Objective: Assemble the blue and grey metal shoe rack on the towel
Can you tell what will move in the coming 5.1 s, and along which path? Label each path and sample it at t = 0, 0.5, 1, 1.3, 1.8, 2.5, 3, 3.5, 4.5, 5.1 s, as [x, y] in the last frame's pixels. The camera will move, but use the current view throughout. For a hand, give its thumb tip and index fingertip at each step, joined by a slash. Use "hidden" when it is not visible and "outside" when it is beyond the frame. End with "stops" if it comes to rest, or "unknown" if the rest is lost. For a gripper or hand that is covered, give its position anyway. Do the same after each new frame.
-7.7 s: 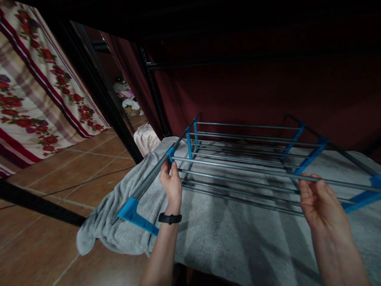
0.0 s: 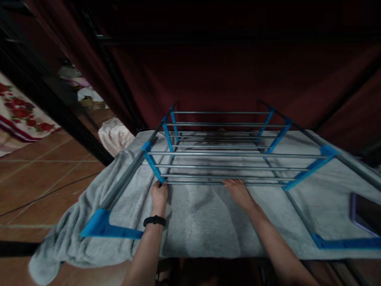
right hand: [227, 186]/[222, 185] [226, 186]/[222, 184] [226, 186]/[223, 184] [226, 187]/[223, 185] [273, 189]/[266, 186] [285, 189]/[285, 187] [285, 189]/[285, 187] [284, 189]/[285, 187] [283, 189]/[284, 188] [279, 188]/[285, 188]

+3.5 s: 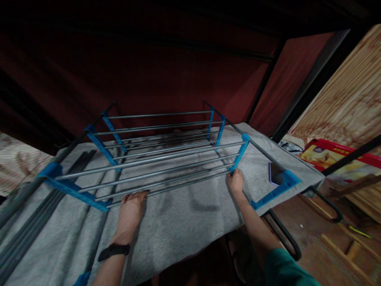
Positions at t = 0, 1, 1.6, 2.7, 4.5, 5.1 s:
left hand: [141, 200]/[149, 193] [139, 201]/[150, 193] [127, 204]/[126, 202] [124, 203]/[99, 211] [120, 197]/[104, 206] [121, 198]/[105, 206]

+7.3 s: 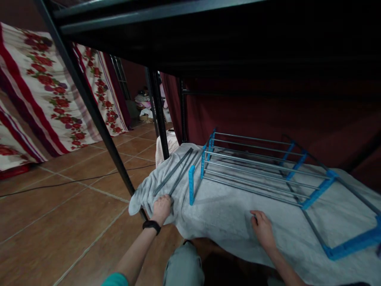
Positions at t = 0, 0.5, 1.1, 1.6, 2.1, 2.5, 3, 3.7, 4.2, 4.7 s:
grey metal rod: [180, 176] [159, 192] [235, 231] [257, 207] [255, 205] [252, 202] [249, 200] [242, 196] [240, 191] [220, 175]
left hand: [168, 202]/[168, 200] [144, 259]/[144, 261] [182, 251]/[177, 237] [218, 194]/[217, 195] [229, 192]/[225, 193] [234, 193]/[231, 192] [230, 189]/[228, 190] [232, 188]/[229, 188] [248, 189]/[245, 188] [250, 191]/[249, 190]
right hand: [254, 218]/[250, 213] [259, 239]/[254, 232] [288, 223]/[285, 223] [309, 225]/[309, 223] [304, 225]/[304, 221] [298, 225]/[297, 220] [301, 224]/[301, 221] [306, 228]/[309, 226] [306, 231]/[307, 229] [276, 218]/[274, 216]

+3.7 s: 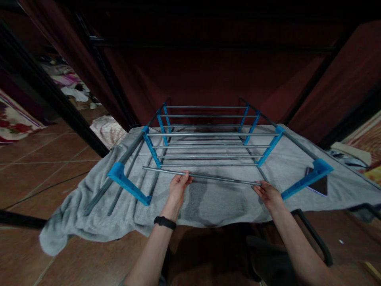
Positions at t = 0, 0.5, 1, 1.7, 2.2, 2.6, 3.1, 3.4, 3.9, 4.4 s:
grey metal rod: [204, 176] [201, 172] [173, 162] [169, 124] [228, 149] [208, 170] [207, 178] [207, 180] [208, 182] [210, 183]
left hand: [189, 174]/[188, 173] [204, 172]/[201, 171] [206, 174]/[206, 171] [198, 172]/[197, 163] [184, 178]/[189, 175] [175, 184]/[183, 181] [175, 187]/[183, 183] [178, 185]/[183, 182] [179, 186]/[181, 184] [180, 188]/[182, 187]
right hand: [260, 185]/[263, 183] [260, 187]/[261, 185] [237, 186]/[235, 184] [228, 186]/[225, 184] [237, 181]/[235, 179] [240, 180]/[239, 177] [251, 177]/[251, 174] [254, 178]/[255, 177] [255, 176]/[259, 180] [257, 180]/[260, 180]

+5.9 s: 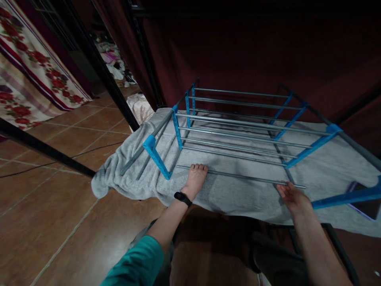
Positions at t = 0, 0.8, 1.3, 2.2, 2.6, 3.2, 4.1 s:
grey metal rod: [235, 176] [234, 175] [233, 172] [228, 167] [227, 167] [227, 168] [233, 171]
left hand: [203, 173]/[205, 172] [199, 171]/[203, 171] [186, 164]/[187, 161] [183, 158]/[182, 158] [183, 158]/[182, 158] [189, 161]/[190, 158] [201, 165]/[201, 162]

